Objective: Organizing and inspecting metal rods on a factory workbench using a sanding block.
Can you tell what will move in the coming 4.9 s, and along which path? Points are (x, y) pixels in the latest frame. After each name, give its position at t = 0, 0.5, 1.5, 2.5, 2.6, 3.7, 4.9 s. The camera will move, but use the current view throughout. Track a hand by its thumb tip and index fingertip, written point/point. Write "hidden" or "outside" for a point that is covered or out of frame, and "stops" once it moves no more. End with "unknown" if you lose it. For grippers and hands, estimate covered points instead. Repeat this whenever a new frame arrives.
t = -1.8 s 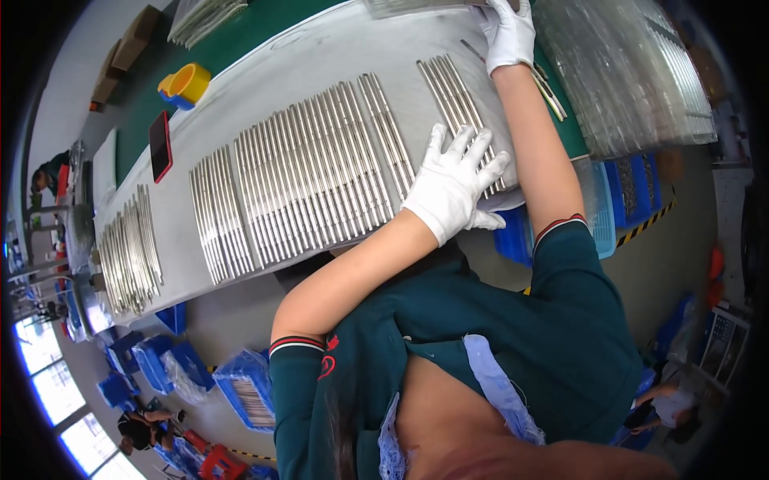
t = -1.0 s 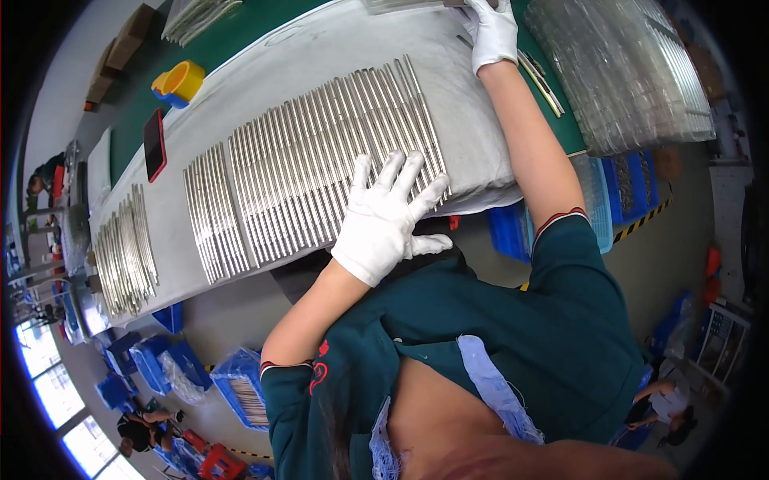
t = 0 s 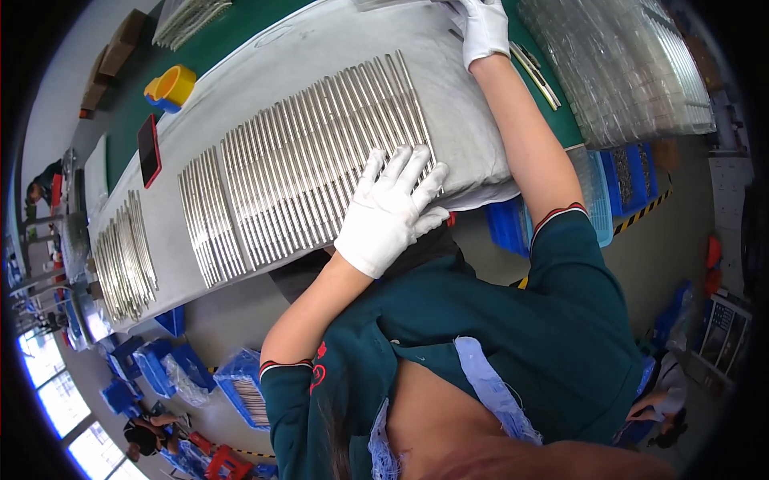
row of shiny metal rods: (315, 162) (317, 161) (307, 168) (290, 172) (289, 168) (280, 184) (280, 184)
left hand: (443, 218)/(443, 166) (461, 225)/(466, 163) (453, 233)/(456, 165) (396, 231)/(364, 163) (401, 229)/(369, 162) (329, 304)/(314, 289) (354, 280)/(354, 270)
right hand: outside outside outside outside outside (459, 5)/outside (475, 3)/outside

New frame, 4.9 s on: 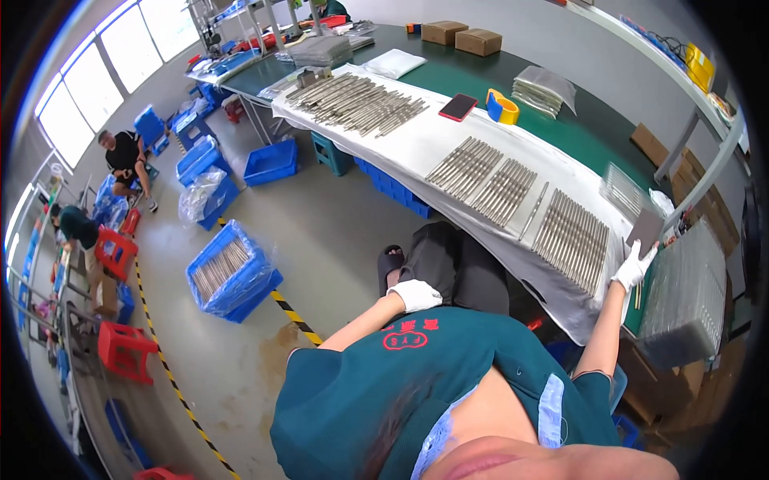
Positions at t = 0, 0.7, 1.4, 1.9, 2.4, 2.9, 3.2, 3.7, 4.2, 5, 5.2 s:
row of shiny metal rods: (517, 202) (517, 202) (517, 202) (517, 202) (517, 202) (513, 209) (512, 212) (533, 229) (529, 235) (534, 228) (534, 227)
flat gray sanding block: (645, 230) (649, 231) (651, 232) (653, 235) (654, 204) (640, 208) (638, 207) (634, 215) (630, 213) stops
left hand: (433, 305)/(435, 303) (450, 287)/(445, 301) (454, 286)/(451, 305) (457, 285)/(454, 305) (454, 246)/(460, 240) (486, 248)/(492, 205) (494, 257)/(503, 214) (479, 208)/(480, 170) (481, 179)/(462, 161) (474, 239)/(478, 194) (474, 240)/(481, 195)
right hand: (638, 239)/(656, 241) (645, 235)/(661, 241) (645, 239)/(662, 241) (647, 242)/(666, 247) (650, 212)/(667, 213) (634, 217)/(653, 216) (632, 217)/(650, 215) (632, 222)/(650, 219) (628, 218)/(646, 215) stops

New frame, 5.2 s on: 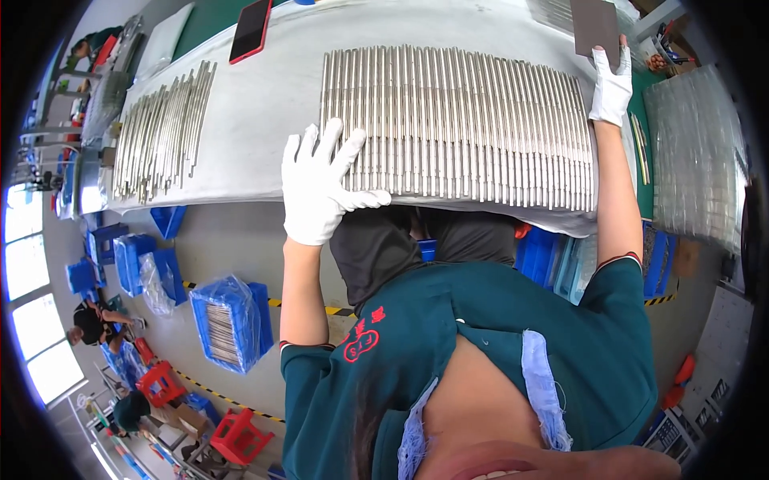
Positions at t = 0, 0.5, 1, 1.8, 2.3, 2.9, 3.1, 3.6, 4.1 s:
flat gray sanding block: (595, 29) (586, 45) (580, 47) (594, 26) (597, 31) (594, 36) (597, 41) stops
left hand: (388, 199)/(358, 130) (417, 214)/(398, 149) (500, 211)/(506, 144) (430, 199)/(395, 129) (383, 204)/(338, 138) (280, 30)/(241, 21) (276, 19)/(241, 25) (281, 35)/(238, 28) (351, 142)/(333, 116)
right hand: (593, 44)/(618, 34) (584, 45)/(609, 31) (583, 43)/(606, 29) (593, 41)/(616, 33) (598, 46)/(618, 37) (598, 53)/(616, 43) (599, 58)/(618, 47) stops

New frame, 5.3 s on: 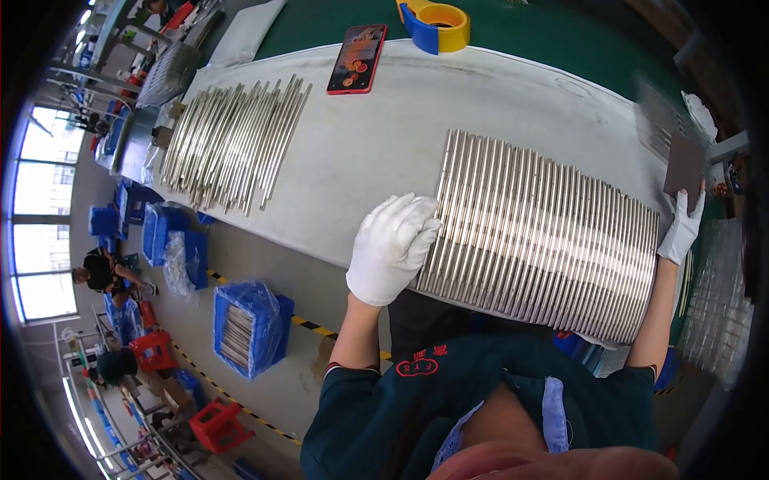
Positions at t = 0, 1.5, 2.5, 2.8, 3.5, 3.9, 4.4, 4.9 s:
left hand: (438, 224)/(433, 206) (468, 303)/(451, 232) (466, 306)/(450, 231) (430, 280)/(398, 216) (468, 313)/(459, 241) (443, 288)/(411, 220) (480, 311)/(467, 236) (507, 330)/(514, 253)
right hand: (683, 188)/(699, 179) (679, 176)/(695, 165) (680, 177)/(695, 165) (679, 176)/(695, 166) (679, 174)/(696, 164) stops

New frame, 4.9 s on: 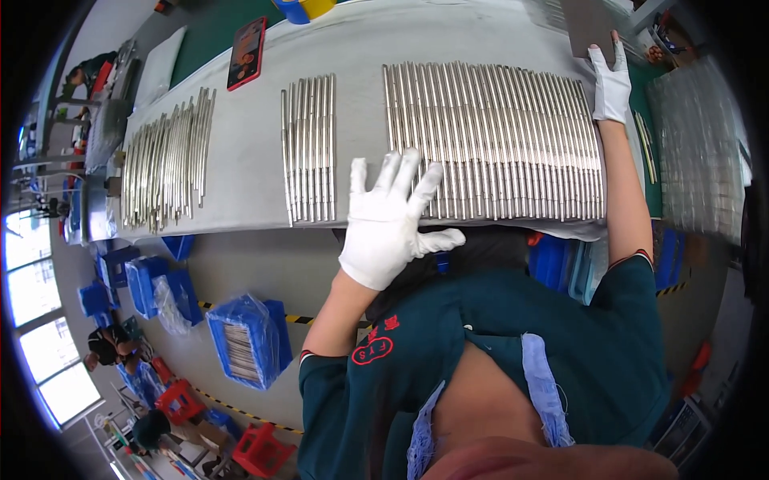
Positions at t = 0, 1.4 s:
row of shiny metal rods: (463, 140) (482, 143)
flat gray sanding block: (589, 29) (606, 46)
left hand: (459, 243)/(432, 163) (504, 248)/(504, 169)
right hand: (589, 43)/(608, 30) (618, 44)/(624, 40)

